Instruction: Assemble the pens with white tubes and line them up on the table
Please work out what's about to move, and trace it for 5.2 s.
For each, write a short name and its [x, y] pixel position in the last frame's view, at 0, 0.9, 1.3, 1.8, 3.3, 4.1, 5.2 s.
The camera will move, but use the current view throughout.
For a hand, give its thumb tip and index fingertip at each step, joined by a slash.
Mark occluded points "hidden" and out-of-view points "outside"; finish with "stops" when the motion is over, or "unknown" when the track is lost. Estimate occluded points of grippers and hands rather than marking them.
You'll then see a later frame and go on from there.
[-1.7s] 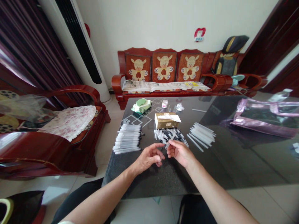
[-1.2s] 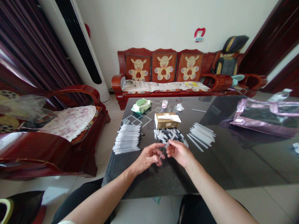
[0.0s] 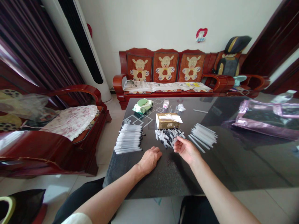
translucent white pen tube: [176, 140] [171, 143] stops
left hand: [160, 156]/[162, 159] [158, 150]/[160, 149] [159, 150]/[160, 150] [159, 149]/[158, 149] [160, 150]/[159, 151] [157, 145]/[160, 154] [159, 148]/[160, 154]
right hand: [176, 138]/[175, 140] [172, 141]/[170, 144] [169, 142]/[168, 145] stops

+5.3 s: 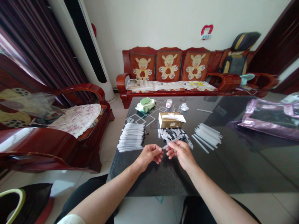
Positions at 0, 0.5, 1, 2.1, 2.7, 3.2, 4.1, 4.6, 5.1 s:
translucent white pen tube: [171, 142] [171, 143] [168, 147] [161, 155] [159, 154] [157, 149] [159, 153] [167, 142] [169, 142]
left hand: [162, 148]/[162, 153] [163, 150]/[161, 153] [166, 155]/[163, 156] [164, 154]/[161, 155] [160, 152]/[160, 153] [158, 148]/[158, 147] [161, 148]/[158, 151] stops
right hand: [170, 143]/[169, 145] [169, 143]/[168, 146] [167, 144]/[167, 149] [159, 159]/[163, 162] [160, 160]/[163, 164] [161, 162]/[163, 165] [174, 144]/[173, 145] [169, 147]/[168, 149] [171, 145]/[172, 144]

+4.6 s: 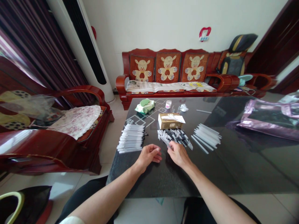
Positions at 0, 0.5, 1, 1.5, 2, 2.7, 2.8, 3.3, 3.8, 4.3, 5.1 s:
translucent white pen tube: [167, 142] [168, 143] [161, 144] [157, 147] [155, 147] [156, 148] [156, 148] [154, 147] [156, 148] [155, 148] [147, 157]
left hand: [160, 149]/[160, 150] [160, 150]/[159, 150] [161, 150]/[160, 149] [147, 137]/[147, 139] [153, 142]/[152, 142] [154, 143]/[154, 143] [154, 143]/[154, 143] [152, 140]/[155, 143] [154, 142]/[156, 146] [148, 140]/[149, 143] [146, 158]/[148, 156]
right hand: [169, 148]/[167, 150] [171, 146]/[172, 145] [162, 150]/[163, 152] [162, 149]/[161, 156] [161, 150]/[162, 156] [163, 149]/[163, 159] [163, 150]/[163, 159] [160, 150]/[161, 158] [162, 150]/[162, 160] [164, 150]/[163, 154] [158, 156]/[155, 153]

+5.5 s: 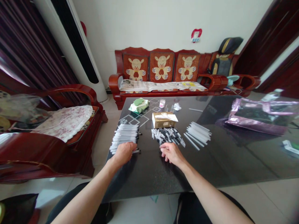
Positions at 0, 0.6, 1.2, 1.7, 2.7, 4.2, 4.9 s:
translucent white pen tube: [130, 152] [128, 152] [121, 154] stops
translucent white pen tube: [192, 142] [191, 141] [171, 145] [150, 151] [148, 150] [137, 139] [136, 139]
thin pen refill: hidden hidden hidden hidden [174, 141] [166, 154] [164, 154]
left hand: [129, 152]/[134, 151] [135, 153]/[137, 149] [149, 151]/[150, 148] [153, 150]/[152, 153] [151, 147]/[150, 150] [136, 137]/[137, 137] [138, 137]/[139, 138]
right hand: [162, 149]/[159, 148] [197, 146]/[197, 145] [174, 147]/[174, 150] [160, 154]/[161, 157] [177, 142]/[177, 145] [167, 154]/[169, 156] [165, 155]/[167, 156]

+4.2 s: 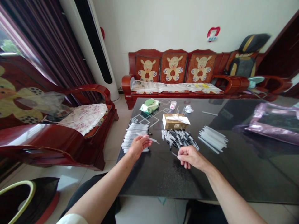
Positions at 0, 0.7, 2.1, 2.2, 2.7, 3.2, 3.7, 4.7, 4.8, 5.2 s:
translucent white pen tube: [149, 138] [148, 138] [158, 149] [157, 147] [159, 148] [158, 148] [158, 147] stops
left hand: [147, 137]/[148, 137] [149, 137]/[149, 138] [160, 149]/[159, 147] [159, 147]/[158, 145] [160, 147]/[159, 146] [160, 147]/[159, 146] [159, 146]/[158, 145] stops
right hand: [178, 157]/[179, 159] [176, 157]/[178, 159] [170, 154]/[167, 152] [177, 149]/[174, 149] [189, 147]/[187, 150] [186, 146]/[184, 147] [181, 145]/[180, 146] [171, 152]/[170, 151] [170, 153]/[169, 150] [168, 154]/[168, 152]

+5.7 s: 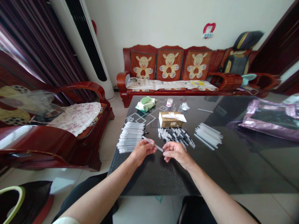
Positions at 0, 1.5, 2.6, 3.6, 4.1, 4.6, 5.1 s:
translucent white pen tube: [153, 144] [153, 144] [154, 144] [154, 144] [154, 144] [156, 146] [180, 133]
left hand: [155, 144]/[154, 142] [155, 143]/[154, 142] [155, 143]/[154, 142] [155, 144]/[154, 142] [156, 144]/[154, 142] [158, 146]/[157, 145] [160, 147]/[162, 145]
right hand: [164, 154]/[164, 149] [164, 150]/[164, 154] [164, 151]/[164, 152] [164, 150]/[163, 154] [164, 149]/[163, 155] [163, 152]/[163, 156] [184, 139]/[183, 143]

